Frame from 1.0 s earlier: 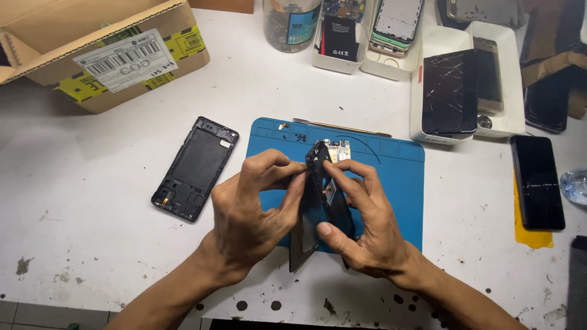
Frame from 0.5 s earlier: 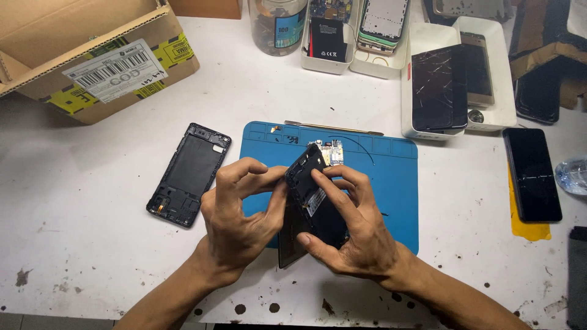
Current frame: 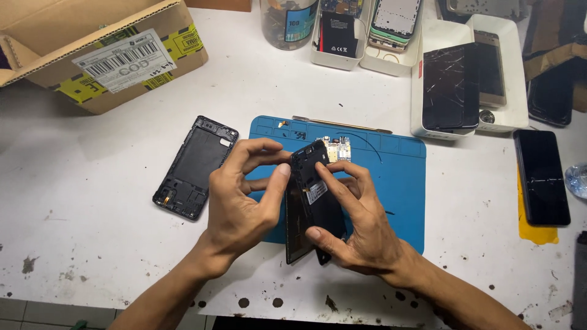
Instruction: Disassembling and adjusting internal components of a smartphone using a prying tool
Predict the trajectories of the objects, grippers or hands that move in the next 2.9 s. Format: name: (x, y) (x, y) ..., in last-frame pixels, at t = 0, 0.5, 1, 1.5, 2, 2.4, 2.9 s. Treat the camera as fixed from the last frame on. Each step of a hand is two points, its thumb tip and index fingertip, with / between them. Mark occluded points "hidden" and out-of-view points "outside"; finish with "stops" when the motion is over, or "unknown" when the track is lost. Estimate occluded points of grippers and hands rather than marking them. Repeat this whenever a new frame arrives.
black smartphone frame with screen: (314, 202) (304, 206) (305, 208) (304, 214) (305, 216) (304, 222) (306, 225)
left hand: (285, 168)/(280, 151) (282, 172)/(281, 152) (286, 172)/(281, 157) (287, 179)/(292, 165) (289, 187)/(286, 160) (291, 195)/(289, 164) (292, 190)/(290, 171)
right hand: (310, 228)/(319, 167) (305, 223)/(311, 178) (299, 223)/(312, 181) (302, 215)/(310, 184) (308, 200)/(302, 190) (307, 207)/(302, 195) (303, 215)/(298, 206)

